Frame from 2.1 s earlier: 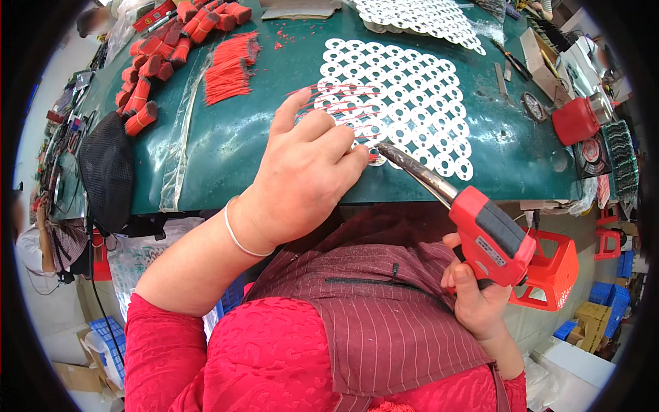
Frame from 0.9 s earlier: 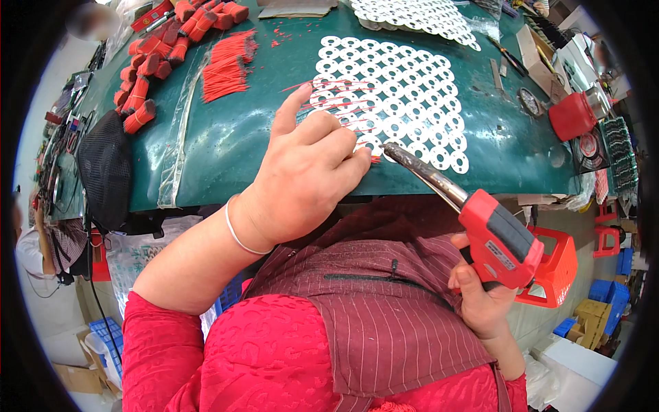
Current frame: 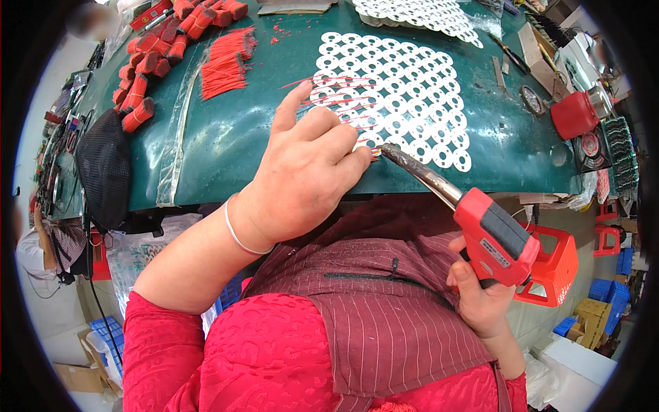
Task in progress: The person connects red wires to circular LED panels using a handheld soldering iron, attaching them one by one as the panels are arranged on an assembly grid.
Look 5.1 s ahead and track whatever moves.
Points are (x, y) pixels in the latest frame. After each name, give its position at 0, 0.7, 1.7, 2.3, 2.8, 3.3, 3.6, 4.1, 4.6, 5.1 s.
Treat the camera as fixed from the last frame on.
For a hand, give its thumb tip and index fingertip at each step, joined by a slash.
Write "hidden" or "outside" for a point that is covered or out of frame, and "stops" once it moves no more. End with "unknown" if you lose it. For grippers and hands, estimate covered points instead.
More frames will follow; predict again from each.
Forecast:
red soldering gun: (487, 230) (511, 232) (501, 238) (507, 241) (503, 235) (499, 232) (497, 230) (495, 230) (508, 223) (505, 214)
small bunch of red wires: (374, 158) (376, 157) (401, 159) (400, 160) (391, 150) (394, 153) (393, 154) (392, 153) (398, 140) (400, 133)
left hand: (352, 161)/(363, 156) (353, 156)/(365, 152) (381, 165)/(389, 161) (378, 160)/(388, 158) (372, 149)/(383, 147) (372, 150)/(384, 149) (371, 152)/(382, 150) (371, 151)/(381, 150) (377, 137)/(388, 135) (377, 129)/(391, 129)
right hand: (453, 267)/(465, 235) (472, 266)/(491, 229) (467, 271)/(478, 244) (472, 270)/(486, 240) (470, 267)/(484, 233) (463, 264)/(474, 238) (462, 260)/(472, 231) (461, 262)/(472, 237) (474, 254)/(489, 219) (472, 246)/(486, 213)

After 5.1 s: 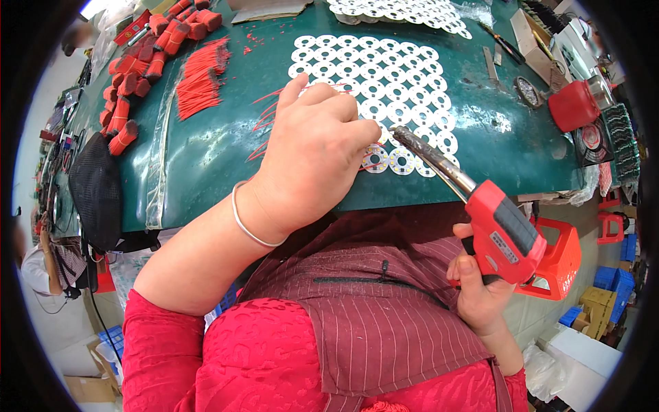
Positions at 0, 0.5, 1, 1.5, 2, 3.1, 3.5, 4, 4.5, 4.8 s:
red soldering gun: (497, 224) (493, 225) (489, 228) (495, 228) (499, 221) (486, 215) (487, 216) (480, 219) (489, 217) (492, 216)
small bunch of red wires: (379, 142) (378, 144) (379, 144) (379, 145) (372, 124) (371, 130) (372, 134) (370, 134) stops
left hand: (354, 139)/(368, 139) (353, 140)/(369, 138) (352, 142)/(367, 139) (354, 141)/(370, 137) (352, 121)/(360, 121) (351, 130)/(360, 131) (350, 132)/(361, 131) (351, 130)/(361, 130) (351, 131)/(360, 133) (353, 127)/(360, 124)
right hand: (460, 258)/(476, 222) (454, 261)/(466, 235) (455, 262)/(469, 229) (460, 262)/(476, 224) (461, 256)/(476, 219) (448, 253)/(456, 229) (449, 252)/(463, 220) (444, 255)/(452, 230) (451, 252)/(468, 215) (455, 250)/(472, 212)

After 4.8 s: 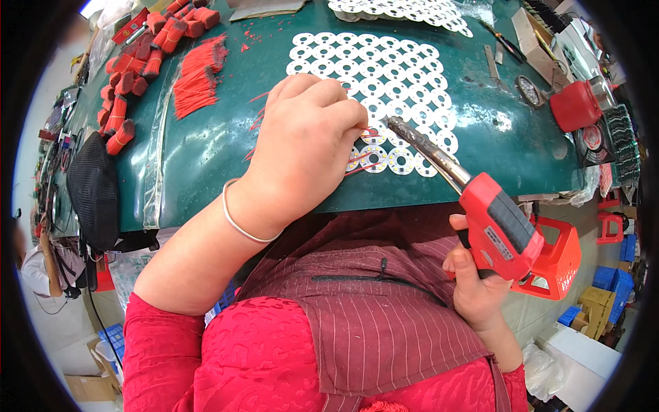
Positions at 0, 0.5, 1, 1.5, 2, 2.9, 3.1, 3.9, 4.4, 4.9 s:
red soldering gun: (492, 217) (496, 209) (500, 201) (493, 202) (488, 202) (492, 202) (496, 202) (488, 192) stops
small bunch of red wires: (369, 129) (374, 108) (377, 115) hidden hidden hidden (367, 101) (368, 105) (370, 105) hidden
left hand: (352, 126)/(359, 123) (350, 103)/(360, 103) (356, 114)/(366, 115) (356, 117)/(364, 117) (355, 120)/(363, 119) (354, 118)/(362, 116) (354, 101)/(363, 98) (354, 108)/(358, 106) stops

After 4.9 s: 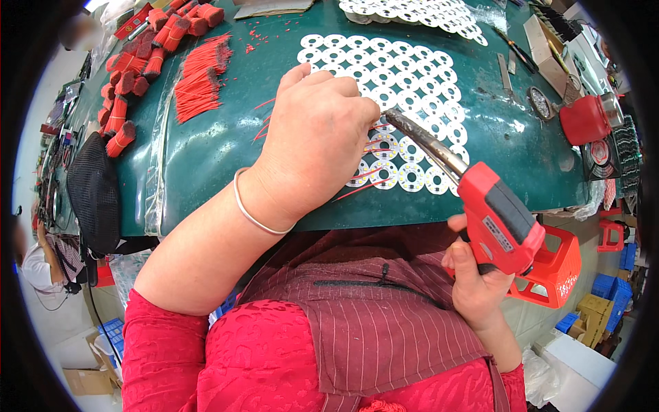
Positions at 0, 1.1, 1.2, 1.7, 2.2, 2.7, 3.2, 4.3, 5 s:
red soldering gun: (492, 210) (504, 219) (505, 222) (551, 235) hidden (554, 203) (529, 182) (502, 172) (491, 177)
small bunch of red wires: hidden hidden hidden (210, 96) (209, 102) (280, 96) (382, 90) hidden hidden
left hand: (363, 120)/(368, 119) (196, 122)/(198, 106) (197, 116)/(199, 103) (197, 108)/(198, 108) (193, 115)/(194, 112) (260, 105)/(268, 94) (347, 91)/(366, 87) (352, 101)/(368, 97) (354, 105)/(367, 100)
right hand: (456, 245)/(469, 215) (469, 252)/(482, 217) (469, 255)/(482, 221) (510, 268)/(533, 230) (604, 252)/(611, 224) (521, 241)/(523, 216) (496, 221)/(504, 193) (464, 217)/(480, 176) (457, 219)/(472, 183)

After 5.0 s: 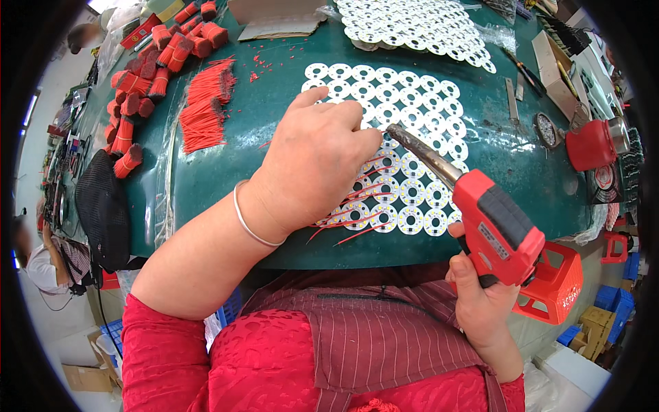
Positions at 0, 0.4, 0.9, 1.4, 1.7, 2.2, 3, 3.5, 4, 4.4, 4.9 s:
red soldering gun: (489, 219) (488, 222) (503, 225) (508, 228) (503, 231) (495, 233) (490, 233) (507, 239) (519, 245) (523, 236) (510, 228)
small bunch of red wires: hidden hidden (366, 139) (391, 144) (393, 149) (390, 150) (391, 151) (387, 150) (403, 140) (410, 139) (409, 142)
left hand: (358, 143)/(370, 139) (358, 144)/(371, 139) (340, 139)/(356, 135) (365, 142)/(385, 137) (367, 149)/(383, 144) (367, 149)/(381, 147) (369, 150)/(381, 146) (361, 147)/(376, 143) (379, 129)/(387, 128) (387, 131)/(399, 132) (387, 141)/(394, 142)
right hand: (452, 259)/(469, 224) (450, 262)/(467, 231) (461, 264)/(482, 226) (468, 266)/(490, 228) (465, 270)/(485, 231) (455, 271)/(470, 242) (452, 269)/(468, 240) (464, 274)/(486, 238) (483, 275)/(498, 241) (489, 265)/(501, 234) (475, 264)/(494, 226)

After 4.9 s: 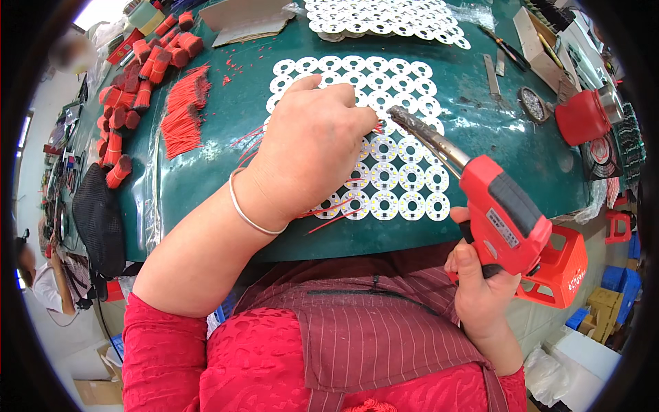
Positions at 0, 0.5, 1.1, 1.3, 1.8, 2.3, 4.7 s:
red soldering gun: (496, 206) (493, 206) (487, 207) (486, 207) (497, 209) (506, 216) (490, 221)
small bunch of red wires: (378, 126) (380, 128) (380, 128) (380, 128) (378, 126) (387, 135) (387, 139)
left hand: (355, 127)/(363, 127) (356, 128)/(364, 127) (356, 129)/(362, 127) (356, 128)/(363, 128) (357, 122)/(362, 122) (365, 132)/(375, 131) (368, 138)/(372, 138)
right hand: (461, 248)/(479, 206) (456, 248)/(476, 209) (447, 248)/(463, 216) (445, 254)/(457, 224) (461, 247)/(480, 205) (463, 253)/(483, 216) (450, 253)/(464, 238)

